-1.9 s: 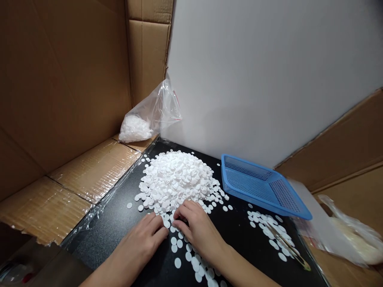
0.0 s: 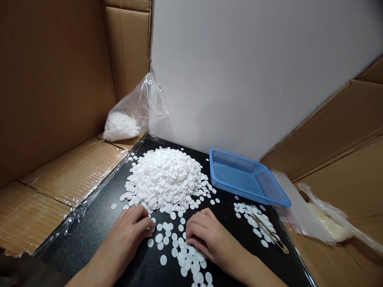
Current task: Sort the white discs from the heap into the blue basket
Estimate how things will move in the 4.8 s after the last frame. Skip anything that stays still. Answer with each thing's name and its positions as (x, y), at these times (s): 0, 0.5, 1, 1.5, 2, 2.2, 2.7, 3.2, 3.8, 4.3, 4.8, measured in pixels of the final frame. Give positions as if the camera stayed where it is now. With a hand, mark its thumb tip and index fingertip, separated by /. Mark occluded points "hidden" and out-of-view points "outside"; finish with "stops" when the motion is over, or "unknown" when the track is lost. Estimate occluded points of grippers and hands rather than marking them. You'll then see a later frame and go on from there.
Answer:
left hand: (148, 226)/(152, 234) (147, 245)/(153, 251) (151, 226)/(151, 235) (153, 220)/(153, 231) (160, 230)/(164, 235) (160, 226)/(163, 234) (131, 220)/(132, 229) (146, 227)/(146, 235) (137, 227)/(137, 228) (148, 222)/(145, 235) (162, 224)/(164, 232)
right hand: (188, 237)/(189, 242) (184, 226)/(181, 230) (187, 230)/(185, 233) (184, 220)/(185, 223) (175, 237)/(174, 241) (177, 224)/(173, 231) (156, 220)/(153, 222) (159, 229)/(156, 235) (147, 218)/(151, 225) (174, 235)/(175, 243) (181, 226)/(181, 234)

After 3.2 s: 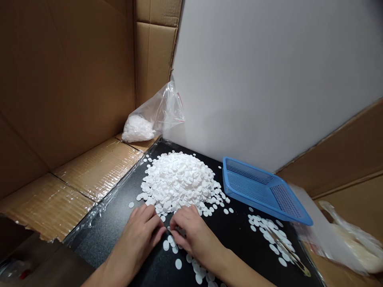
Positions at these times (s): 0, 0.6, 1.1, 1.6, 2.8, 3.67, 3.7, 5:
left hand: (162, 226)/(161, 234) (153, 225)/(154, 226) (164, 221)/(161, 233) (178, 224)/(180, 232) (174, 217)/(174, 227) (161, 222)/(162, 229) (160, 222)/(161, 229) (184, 232)/(196, 230)
right hand: (175, 229)/(173, 234) (163, 217)/(166, 225) (190, 237)/(191, 245) (197, 229)/(197, 237) (197, 224)/(201, 230) (200, 222)/(202, 230) (200, 222)/(203, 229) (203, 230)/(204, 230)

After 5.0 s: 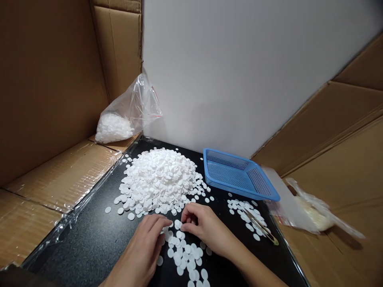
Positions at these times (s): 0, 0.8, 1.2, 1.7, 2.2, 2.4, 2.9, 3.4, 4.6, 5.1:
handful of white discs: (184, 254) (184, 254) (182, 250) (159, 242) (166, 241) (177, 236) (186, 240) stops
left hand: (163, 233)/(175, 228) (162, 227)/(173, 219) (184, 230)/(187, 224) (163, 209)/(168, 214) (160, 222)/(164, 223) (159, 222)/(163, 218) (167, 228)/(170, 218) (166, 225)/(170, 219) (193, 225)/(188, 236) (188, 224)/(185, 229)
right hand: (183, 226)/(183, 227) (202, 246)/(196, 227) outside/(188, 224) (146, 254)/(152, 223) (151, 240)/(158, 245) (164, 225)/(169, 240) (224, 216)/(205, 221) (200, 229)/(190, 228) (187, 223)/(188, 240) (191, 222)/(190, 233)

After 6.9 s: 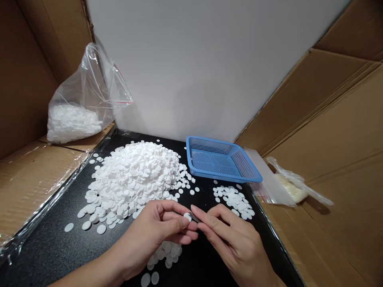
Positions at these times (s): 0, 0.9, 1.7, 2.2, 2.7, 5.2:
metal snips: (200, 219) (202, 215) (232, 226) stops
handful of white discs: (166, 254) (166, 254) (166, 254) (149, 260) (151, 261) (212, 164)
left hand: (198, 216)/(193, 216) (200, 217)/(195, 218) (136, 239)/(144, 239) (136, 244)/(147, 245) (145, 245)/(146, 249) unknown
right hand: (205, 221)/(189, 205) (206, 216)/(192, 199) (158, 279)/(165, 215) outside/(145, 223) outside/(145, 226) (200, 150)/(198, 158)

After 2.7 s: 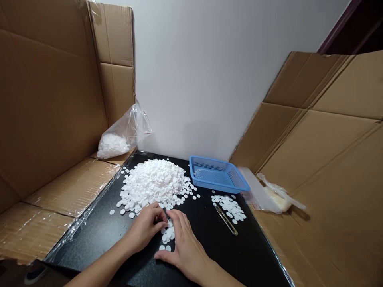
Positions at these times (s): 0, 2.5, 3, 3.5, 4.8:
handful of white discs: (169, 232) (210, 173) (210, 176) stops
right hand: (156, 258)/(164, 214) (202, 163)/(201, 169) (185, 218)/(182, 219) (189, 213)/(185, 217) (191, 215)/(182, 216)

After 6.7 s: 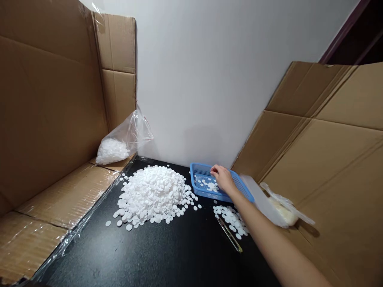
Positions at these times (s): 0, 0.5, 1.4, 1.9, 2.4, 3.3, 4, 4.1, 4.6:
right hand: (208, 166)/(208, 168) (183, 191)/(178, 188) (177, 237)/(176, 224) (175, 231)/(174, 229) (166, 235)/(171, 232) (168, 231)/(171, 230) (170, 227)/(172, 228) (171, 226)/(172, 228) (167, 232)/(173, 232)

